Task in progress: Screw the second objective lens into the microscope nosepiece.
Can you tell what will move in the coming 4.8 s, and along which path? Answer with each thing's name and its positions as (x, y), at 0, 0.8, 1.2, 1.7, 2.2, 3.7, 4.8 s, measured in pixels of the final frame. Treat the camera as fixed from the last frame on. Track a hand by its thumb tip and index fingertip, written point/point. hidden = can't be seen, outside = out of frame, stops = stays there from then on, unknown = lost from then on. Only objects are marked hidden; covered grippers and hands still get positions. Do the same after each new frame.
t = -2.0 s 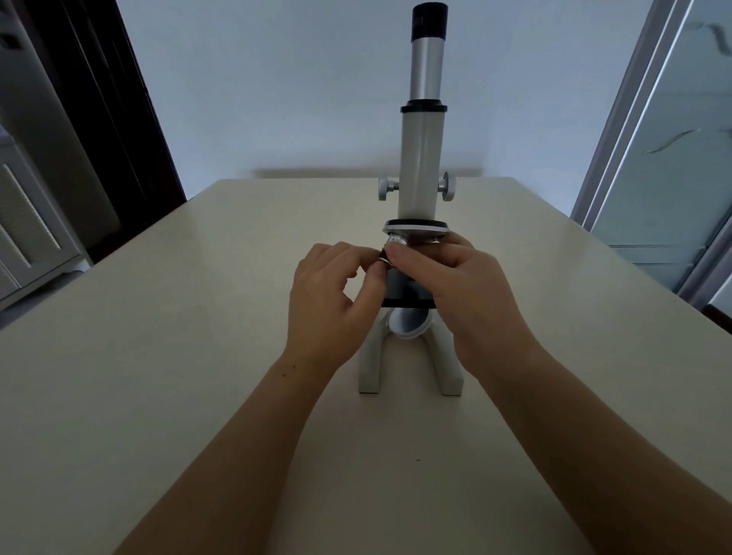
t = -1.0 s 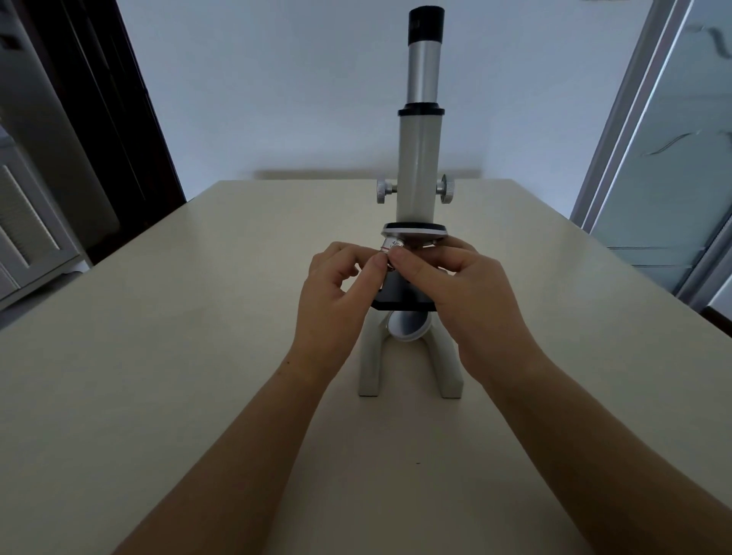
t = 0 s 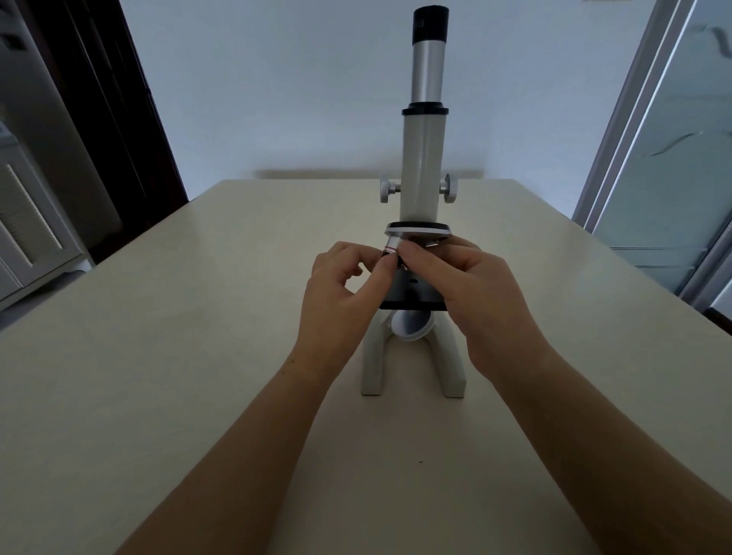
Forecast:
left hand: (389, 253)/(394, 267) (382, 254)/(392, 268) (382, 256)/(388, 269) (388, 255)/(387, 268) (385, 254)/(391, 271) (374, 248)/(393, 261) (373, 249)/(397, 267)

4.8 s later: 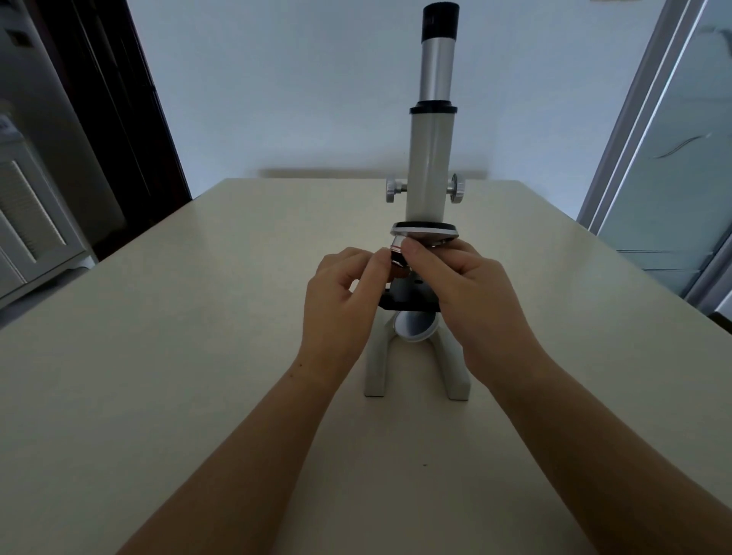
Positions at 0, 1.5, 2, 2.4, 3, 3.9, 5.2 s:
left hand: (378, 249)/(402, 267) (392, 253)/(395, 270) (391, 253)/(400, 265) (389, 254)/(402, 267) (403, 264)/(390, 265) (386, 250)/(401, 262) (385, 249)/(395, 263)

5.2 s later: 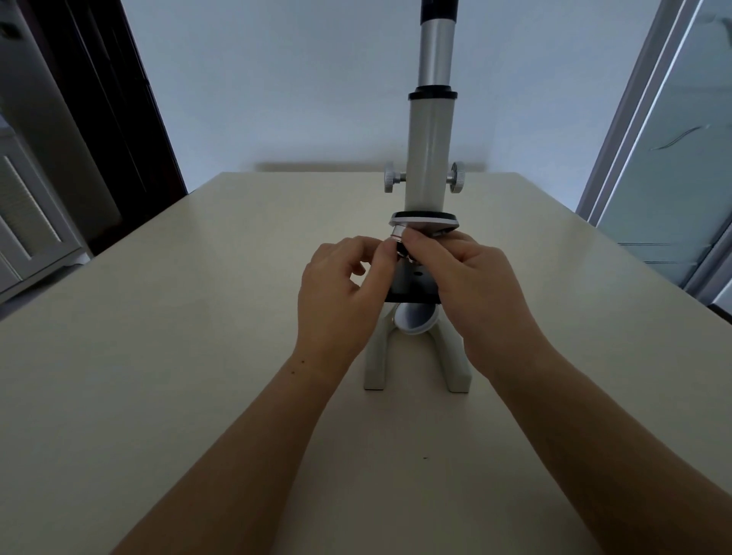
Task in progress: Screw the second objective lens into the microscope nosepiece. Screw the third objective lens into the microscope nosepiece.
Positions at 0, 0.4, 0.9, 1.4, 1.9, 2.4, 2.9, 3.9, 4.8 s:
silver objective lens with orange ring: hidden hidden (511, 363) (511, 363) (507, 357) (504, 351) (511, 231) (456, 244) (453, 244)
left hand: (384, 241)/(394, 256) (393, 243)/(394, 262) (388, 240)/(398, 257) (397, 246)/(397, 263) (352, 241)/(361, 215) (357, 261)/(361, 220) (365, 262)/(370, 226) (439, 266)/(408, 202) (415, 256)/(403, 203)
right hand: (406, 226)/(394, 246) (413, 229)/(402, 255) (465, 236)/(458, 268) (466, 277)/(475, 279) (486, 376)/(489, 336) (499, 357)/(501, 351) (485, 240)/(489, 226) (456, 233)/(447, 242) (440, 248)/(439, 242)

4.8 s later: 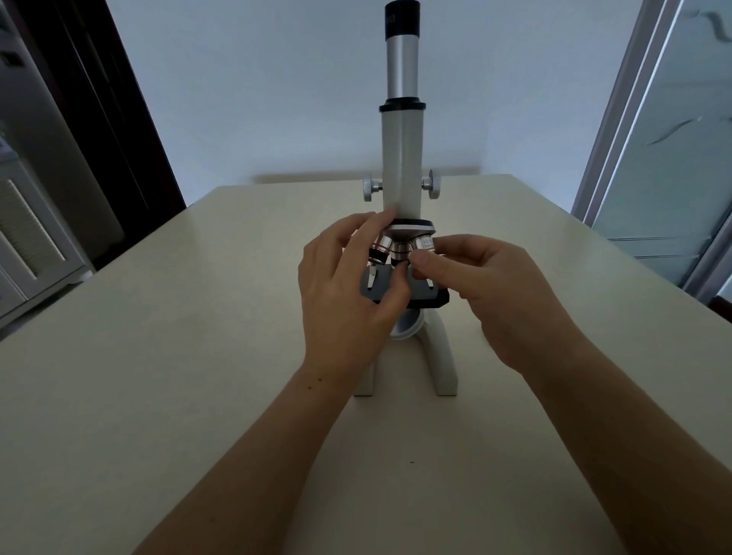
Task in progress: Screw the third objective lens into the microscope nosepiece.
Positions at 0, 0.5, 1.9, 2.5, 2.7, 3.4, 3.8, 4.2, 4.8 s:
left hand: (394, 262)/(380, 211) (423, 269)/(396, 268) (414, 255)/(398, 265) (394, 264)/(395, 284) (422, 273)/(453, 282) (426, 258)/(440, 266) (423, 263)/(436, 271) (425, 262)/(446, 268) (423, 263)/(432, 277)
right hand: (418, 253)/(418, 247) (422, 244)/(424, 248) (422, 236)/(422, 250) (433, 236)/(419, 252) (432, 236)/(417, 250) (421, 235)/(422, 247) (424, 239)/(411, 253) (433, 233)/(413, 255) (432, 232)/(411, 254)

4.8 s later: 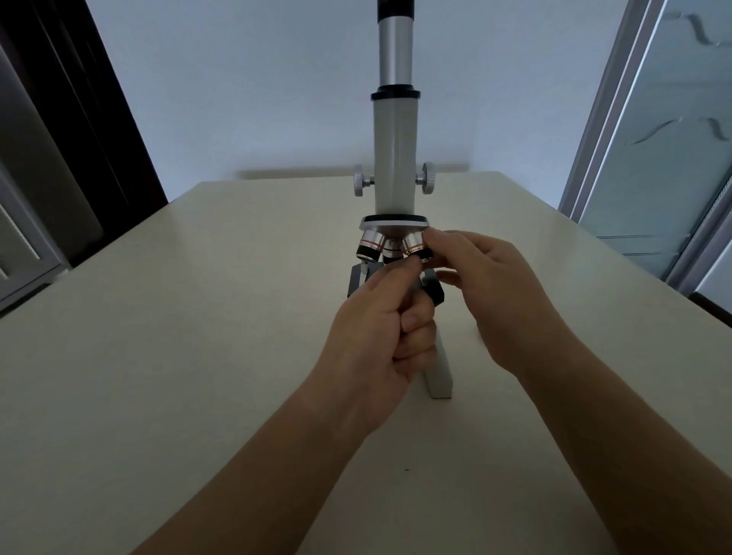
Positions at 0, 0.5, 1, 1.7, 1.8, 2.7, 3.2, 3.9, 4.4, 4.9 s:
left hand: (417, 261)/(427, 276) (418, 260)/(422, 278) (418, 259)/(426, 290) (421, 259)/(424, 285) (421, 259)/(426, 284) (416, 259)/(434, 273) (413, 254)/(435, 270) (417, 259)/(433, 278) (414, 257)/(440, 273) (415, 258)/(436, 271)

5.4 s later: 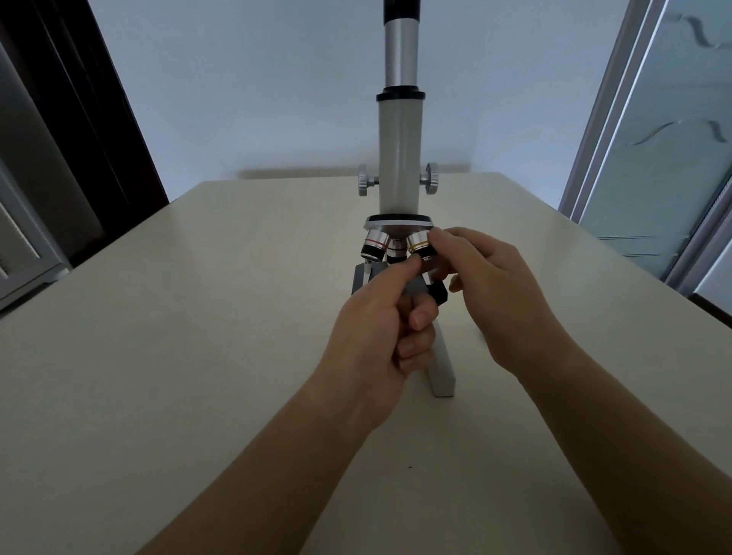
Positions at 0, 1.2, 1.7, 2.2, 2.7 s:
left hand: (421, 259)/(441, 271) (422, 257)/(435, 271) (421, 257)/(439, 273) (421, 255)/(441, 275) (404, 259)/(432, 279)
right hand: (433, 227)/(413, 249) (431, 225)/(410, 250) (430, 227)/(407, 249) (427, 230)/(407, 247) (454, 207)/(418, 248)

